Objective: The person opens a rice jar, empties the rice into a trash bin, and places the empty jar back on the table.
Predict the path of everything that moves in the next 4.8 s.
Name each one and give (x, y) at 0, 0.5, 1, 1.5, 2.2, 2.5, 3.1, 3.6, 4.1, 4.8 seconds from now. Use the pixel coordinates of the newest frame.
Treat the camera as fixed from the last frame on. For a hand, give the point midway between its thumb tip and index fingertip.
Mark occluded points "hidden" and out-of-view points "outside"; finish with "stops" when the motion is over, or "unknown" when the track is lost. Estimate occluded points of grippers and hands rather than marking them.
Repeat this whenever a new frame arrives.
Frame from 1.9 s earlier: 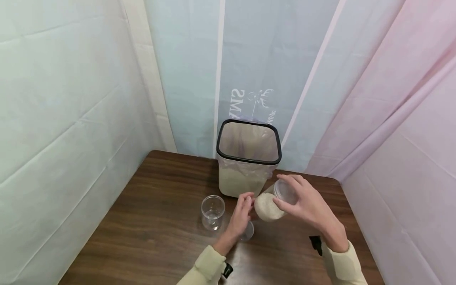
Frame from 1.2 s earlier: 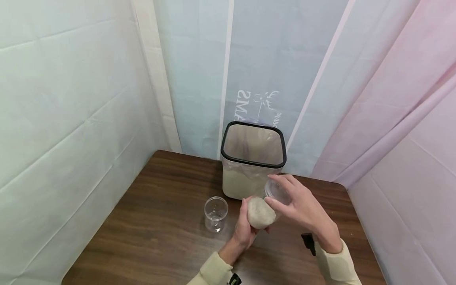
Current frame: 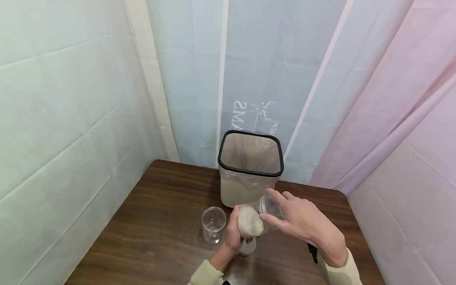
clear plastic rice jar: (255, 219) (255, 218) (251, 212) (251, 209) (252, 209) (250, 209) stops
clear round screw lid: (271, 208) (273, 210) (269, 204) (273, 199) (270, 203) (269, 200) stops
left hand: (247, 208) (248, 207) (238, 205) (238, 203) (240, 200) (236, 201) stops
right hand: (267, 206) (267, 211) (266, 207) (267, 198) (266, 206) (267, 197) stops

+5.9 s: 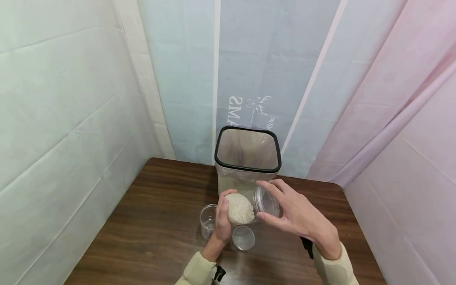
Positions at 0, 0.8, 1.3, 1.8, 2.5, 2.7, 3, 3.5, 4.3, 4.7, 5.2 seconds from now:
clear plastic rice jar: (247, 207) (247, 207) (247, 207) (247, 207) (244, 205) (243, 199) (235, 193) (224, 177) (219, 163) (220, 157) (220, 153)
clear round screw lid: (267, 202) (267, 202) (266, 203) (266, 203) (270, 201) (271, 193) (279, 190) (276, 197) (269, 217) (268, 225) (271, 236)
left hand: (234, 197) (234, 197) (234, 198) (235, 198) (231, 197) (229, 192) (218, 185) (206, 170) (201, 154) (203, 148) (203, 145)
right hand: (261, 202) (264, 199) (261, 202) (261, 208) (267, 202) (272, 194) (282, 185) (280, 191) (265, 215) (265, 225) (268, 238)

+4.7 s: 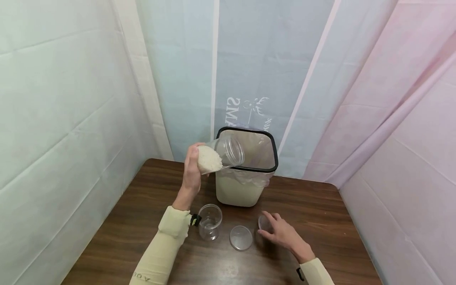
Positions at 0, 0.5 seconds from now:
clear round screw lid: (266, 224) (269, 235)
right hand: (264, 224) (267, 238)

